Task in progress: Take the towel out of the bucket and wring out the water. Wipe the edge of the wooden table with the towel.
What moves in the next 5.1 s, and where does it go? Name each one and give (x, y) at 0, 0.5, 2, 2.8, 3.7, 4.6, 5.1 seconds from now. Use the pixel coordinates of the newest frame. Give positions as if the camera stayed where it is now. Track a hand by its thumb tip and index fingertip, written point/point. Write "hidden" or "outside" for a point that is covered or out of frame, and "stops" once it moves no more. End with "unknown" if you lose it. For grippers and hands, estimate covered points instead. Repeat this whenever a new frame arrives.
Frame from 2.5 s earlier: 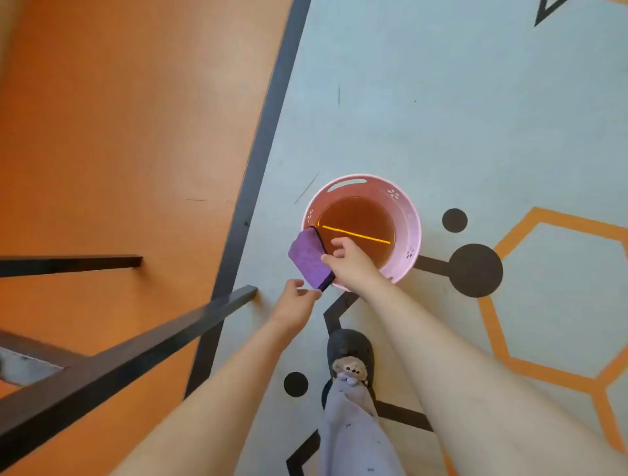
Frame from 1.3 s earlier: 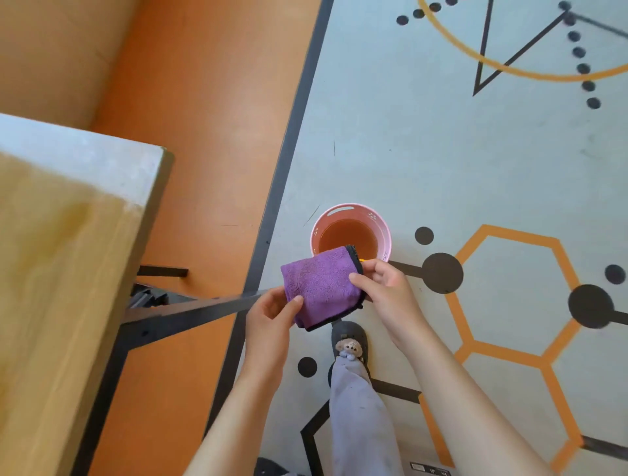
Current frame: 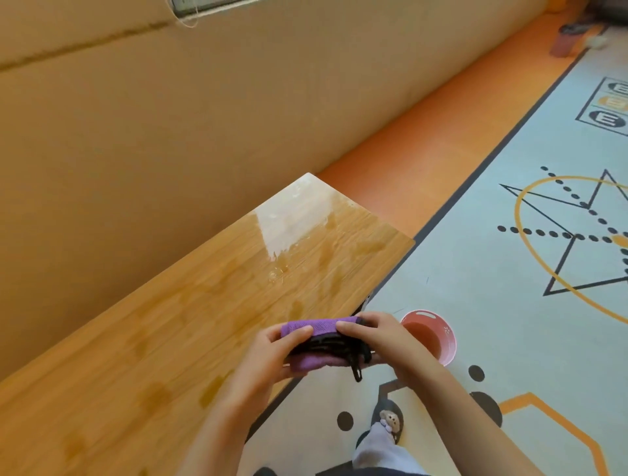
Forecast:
purple towel with black trim: (325, 344) (316, 324) (333, 380) (423, 249) (396, 276) (355, 324) (375, 297)
left hand: (312, 329)/(318, 330) (313, 318)/(309, 318) (275, 430)/(260, 381) (371, 291)/(362, 272) (370, 289)/(360, 270) (335, 327)/(326, 307) (300, 369)/(302, 348)
right hand: (335, 325)/(337, 334) (319, 312)/(327, 322) (327, 375)/(334, 372) (421, 253)/(426, 248) (394, 280)/(398, 276) (353, 328)/(354, 324) (377, 300)/(379, 294)

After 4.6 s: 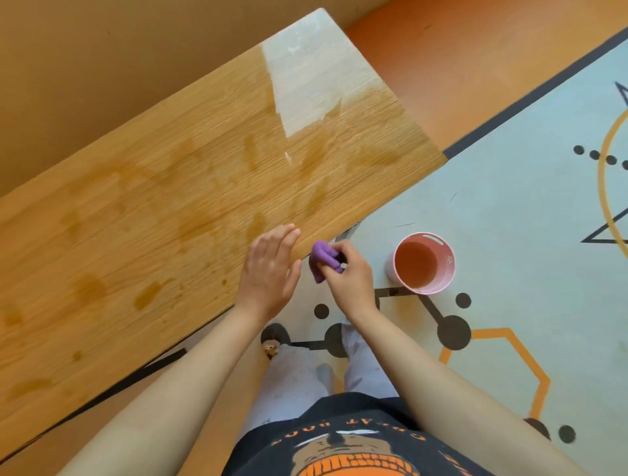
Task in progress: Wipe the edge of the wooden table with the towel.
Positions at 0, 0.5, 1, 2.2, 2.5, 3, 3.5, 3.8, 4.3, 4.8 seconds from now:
purple towel with black trim: (325, 259) (360, 231) (312, 267) (250, 308) (185, 349) (245, 310) (163, 367) (138, 378) (109, 399) (24, 459)
left hand: (297, 259)/(293, 232) (250, 293)/(256, 271) (251, 292)/(255, 270) (141, 361)/(146, 338) (141, 358)/(146, 334) (141, 359)/(145, 335) (63, 417)/(70, 386) (26, 441)/(30, 412) (33, 437)/(33, 410) (23, 443)/(32, 411)
right hand: (322, 263)/(323, 259) (362, 236)/(366, 230) (313, 268)/(316, 266) (250, 304)/(255, 304) (182, 345)/(181, 352) (244, 310)/(247, 308) (162, 368)/(163, 365) (138, 377)/(139, 378) (106, 401)/(109, 392) (23, 458)/(15, 463)

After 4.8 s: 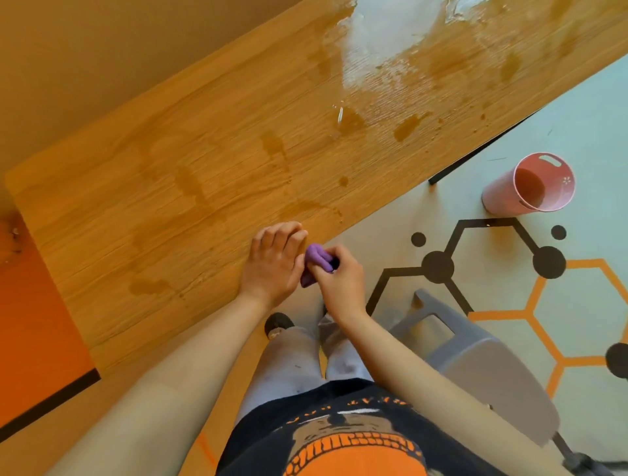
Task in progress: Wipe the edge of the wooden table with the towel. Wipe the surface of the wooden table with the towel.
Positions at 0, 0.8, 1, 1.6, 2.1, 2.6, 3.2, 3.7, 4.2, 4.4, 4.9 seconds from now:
purple towel with black trim: (317, 262) (240, 308) (283, 283) (222, 320) (132, 375) (124, 377) (79, 401) (124, 393) (117, 388) (111, 388) (92, 363)
left hand: (301, 256)/(299, 232) (152, 328)/(134, 310) (153, 330)/(133, 317) (137, 332)/(131, 318) (114, 350)/(105, 326) (94, 363)/(98, 347) (105, 396)/(85, 385) (123, 389)/(121, 388) (118, 381)/(113, 379) (116, 383)/(106, 380) (99, 358)/(92, 351)
right hand: (312, 264)/(313, 263) (238, 311)/(238, 308) (279, 282)/(283, 273) (217, 319)/(220, 315) (130, 377)/(136, 378) (121, 381)/(131, 377) (74, 405)/(87, 407) (105, 324)/(104, 313) (98, 334)/(108, 313) (98, 335)/(106, 313) (102, 332)/(108, 310)

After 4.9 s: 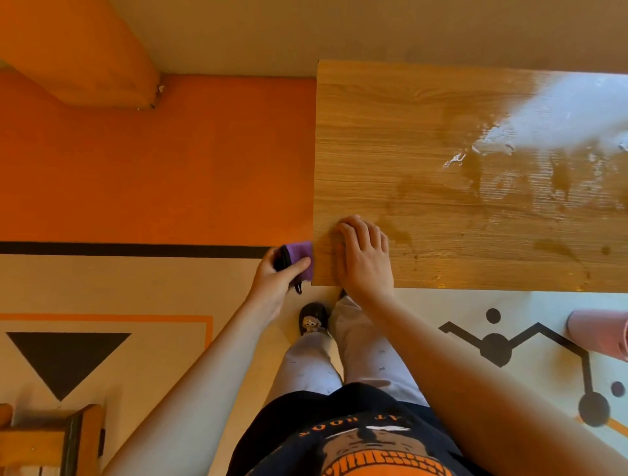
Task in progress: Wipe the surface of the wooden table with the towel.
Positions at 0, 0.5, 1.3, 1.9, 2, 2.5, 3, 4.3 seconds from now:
purple towel with black trim: (295, 262) (298, 204) (300, 150) (300, 137) (302, 101) (302, 94) (302, 85) (362, 41)
left hand: (309, 262)/(295, 250) (311, 202)/(296, 193) (312, 147)/(299, 139) (313, 136)/(301, 132) (316, 101)/(303, 100) (316, 94)/(305, 86) (315, 86)/(306, 75) (324, 80)/(325, 100)
right hand: (341, 245)/(342, 228) (344, 248)/(343, 228) (333, 141)/(338, 122) (332, 140)/(338, 119) (335, 144)/(337, 120) (333, 144)/(336, 121) (358, 109)/(372, 88) (364, 24)/(363, 21)

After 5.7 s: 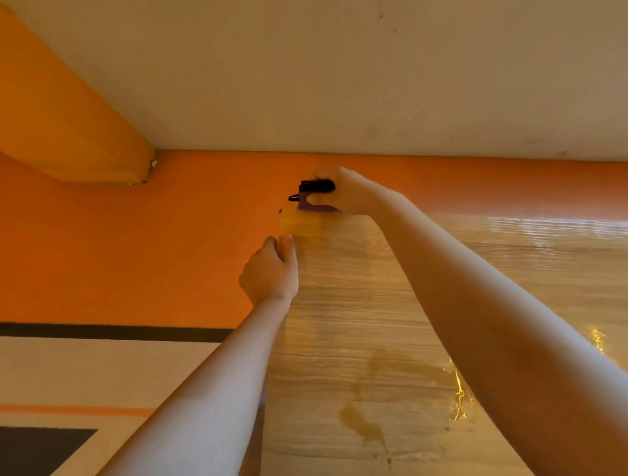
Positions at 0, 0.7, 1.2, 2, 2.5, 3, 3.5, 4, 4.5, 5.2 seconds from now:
purple towel with black trim: (317, 195) (339, 199) (454, 202) (450, 202) (457, 201) (497, 204) (498, 203) (616, 208) outside (593, 207)
left hand: (284, 234)/(282, 260) (290, 233)/(286, 261) (293, 234)/(285, 262) (297, 233)/(285, 264) (304, 235)/(281, 262) (295, 238)/(269, 235) (490, 201)/(474, 207) (523, 217)/(479, 224) (517, 211)/(482, 221) (514, 210)/(481, 220)
right hand: (308, 199)/(306, 191) (330, 202)/(330, 198) (443, 206)/(444, 199) (443, 206)/(445, 193) (452, 204)/(452, 190) (490, 207)/(493, 198) (494, 207)/(497, 202) (612, 209)/(613, 203) (623, 212)/outside (589, 211)/(593, 209)

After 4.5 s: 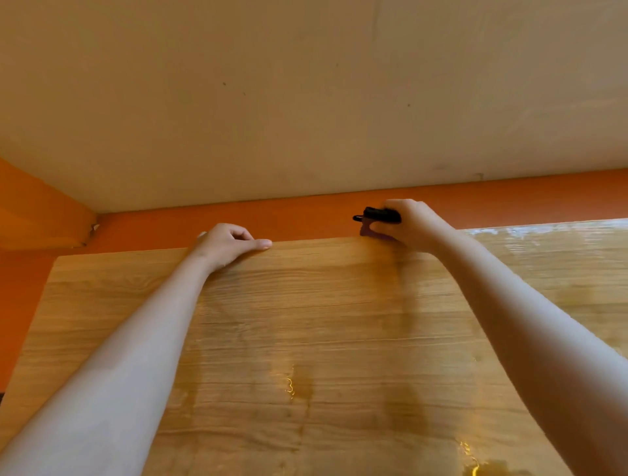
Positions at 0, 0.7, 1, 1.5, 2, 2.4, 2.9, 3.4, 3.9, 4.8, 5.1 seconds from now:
purple towel with black trim: (379, 221) (346, 224) (426, 218) (400, 220) (539, 209) (461, 216) (541, 212) (520, 212) outside outside outside
left hand: (271, 236)/(256, 249) (271, 236)/(257, 248) (272, 236)/(258, 249) (322, 227)/(318, 239) (428, 224)/(418, 240) (432, 222)/(422, 238) (431, 223)/(423, 240) (450, 222)/(444, 231) (567, 211)/(552, 226) (582, 216)/(566, 226) (618, 211)/(621, 217)
right hand: (373, 226)/(380, 224) (342, 229)/(349, 226) (420, 222)/(425, 218) (396, 224)/(403, 221) (533, 215)/(536, 213) (455, 220)/(465, 219) (535, 214)/(539, 212) (513, 216)/(524, 213) outside outside outside

